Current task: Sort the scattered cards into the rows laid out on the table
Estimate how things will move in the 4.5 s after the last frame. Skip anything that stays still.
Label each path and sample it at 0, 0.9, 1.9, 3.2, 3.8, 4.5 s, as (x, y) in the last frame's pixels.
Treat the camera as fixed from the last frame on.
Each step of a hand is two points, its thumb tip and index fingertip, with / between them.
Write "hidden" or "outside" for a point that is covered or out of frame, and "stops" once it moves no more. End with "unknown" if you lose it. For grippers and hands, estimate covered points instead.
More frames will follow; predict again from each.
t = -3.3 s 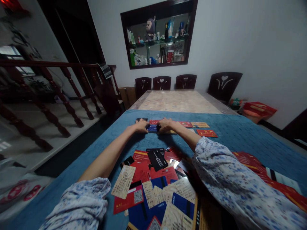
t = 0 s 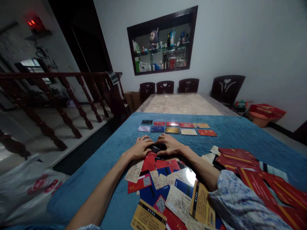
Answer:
black card with white text: (157, 148) (153, 144) (152, 138) (150, 137) (148, 126) (148, 122)
left hand: (150, 150)/(156, 145) (145, 142)/(151, 141) (145, 142)/(149, 135) (143, 142)/(149, 135) (140, 131)/(146, 126) (142, 125)/(146, 122)
right hand: (156, 156)/(155, 146) (157, 140)/(159, 144) (161, 143)/(153, 135) (155, 143)/(154, 134) (151, 132)/(152, 126) (150, 126)/(152, 122)

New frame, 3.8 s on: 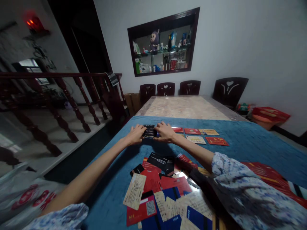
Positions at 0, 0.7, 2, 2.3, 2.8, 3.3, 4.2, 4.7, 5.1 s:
black card with white text: (150, 133) (149, 127) stops
left hand: (141, 137)/(148, 132) (143, 131)/(147, 127) (143, 130)/(147, 129) (143, 130)/(148, 126) (142, 130)/(146, 123) (140, 130)/(145, 127) (146, 151)/(151, 151) (147, 163)/(157, 158) (149, 162)/(156, 157)
right hand: (153, 139)/(155, 132) (152, 131)/(154, 127) (155, 130)/(154, 128) (154, 129)/(154, 127) (153, 130)/(153, 124) (154, 127)/(153, 129) (160, 148)/(158, 149) (161, 161)/(159, 158) (159, 164)/(157, 158)

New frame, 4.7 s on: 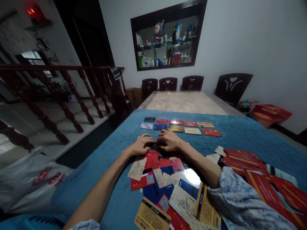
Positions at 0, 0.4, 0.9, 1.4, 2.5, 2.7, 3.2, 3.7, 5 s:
black card with white text: (155, 146) (155, 147) (153, 146) (152, 140) (152, 137) (152, 137) (152, 138) (152, 137) (150, 121)
left hand: (148, 149)/(157, 145) (149, 148)/(156, 144) (149, 143)/(153, 144) (144, 137)/(147, 139) (145, 141)/(149, 134) (145, 140)/(149, 133) (148, 143)/(150, 133) (147, 142)/(151, 135) (145, 126)/(148, 122)
right hand: (160, 147)/(159, 146) (158, 150)/(157, 146) (156, 150)/(156, 145) (158, 142)/(154, 138) (160, 141)/(154, 134) (160, 141)/(154, 133) (158, 143)/(155, 132) (156, 143)/(156, 135) (152, 127)/(154, 122)

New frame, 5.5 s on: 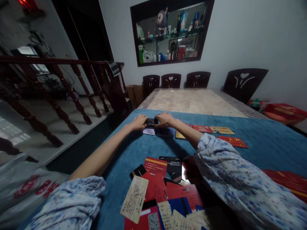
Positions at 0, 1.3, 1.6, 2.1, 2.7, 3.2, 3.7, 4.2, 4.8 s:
beige printed card: (135, 198) (135, 198) (135, 198) (135, 198) (135, 198) (135, 198) (135, 198) (132, 201) (143, 171)
left hand: (144, 126)/(149, 121) (144, 124)/(149, 123) (145, 124)/(150, 122) (143, 125)/(149, 117) (140, 127)/(144, 120) (134, 137)/(139, 129) (135, 148)/(140, 139) (134, 153)/(141, 147) (142, 167)/(141, 166)
right hand: (155, 127)/(156, 121) (157, 125)/(157, 122) (157, 125)/(157, 123) (156, 126)/(158, 120) (157, 122)/(157, 123) (156, 134)/(155, 134) (148, 159)/(147, 161) (144, 189)/(138, 191) (148, 172)/(147, 164)

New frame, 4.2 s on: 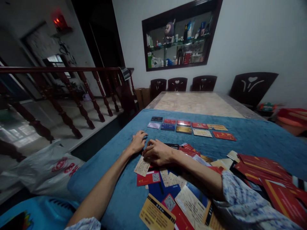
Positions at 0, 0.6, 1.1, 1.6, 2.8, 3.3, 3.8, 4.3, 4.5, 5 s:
beige printed card: (142, 166) (150, 151) (150, 148) (149, 144) (151, 138) (154, 136) (155, 137) (153, 139) (154, 138) (154, 136)
left hand: (143, 140)/(148, 136) (149, 149)/(148, 148) (146, 154)/(150, 147) (145, 144)/(148, 146) (145, 141)/(150, 138) (147, 139)/(148, 139) (146, 138)/(149, 133) (147, 140)/(153, 137) (148, 141)/(153, 135) (148, 139)/(152, 132)
right hand: (150, 161)/(146, 162) (153, 152)/(153, 148) (156, 150)/(154, 147) (154, 143)/(156, 144) (159, 141)/(155, 134) (159, 137)/(158, 138) (154, 140)/(155, 136) (160, 139)/(156, 136) (161, 139)/(157, 133) (161, 141)/(156, 131)

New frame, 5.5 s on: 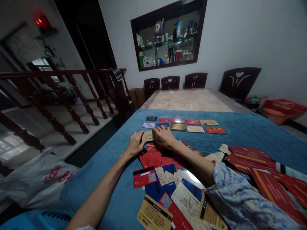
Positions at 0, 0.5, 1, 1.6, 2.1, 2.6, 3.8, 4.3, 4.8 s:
beige printed card: (148, 136) (154, 137) (165, 138) (185, 134) (195, 129) (197, 126) (196, 129) stops
left hand: (144, 142)/(146, 132) (148, 142)/(150, 135) (157, 142)/(160, 135) (177, 139)/(177, 134) (186, 135)/(187, 130) (189, 132)/(189, 129) (177, 130)/(181, 126) (159, 135)/(163, 132) (156, 161)/(157, 142)
right hand: (155, 137)/(153, 132) (161, 140)/(158, 134) (171, 141)/(169, 135) (191, 139)/(186, 132) (201, 134)/(199, 131) (202, 129)/(201, 128) (202, 130)/(202, 130) (191, 125)/(188, 126) (164, 140)/(162, 140)

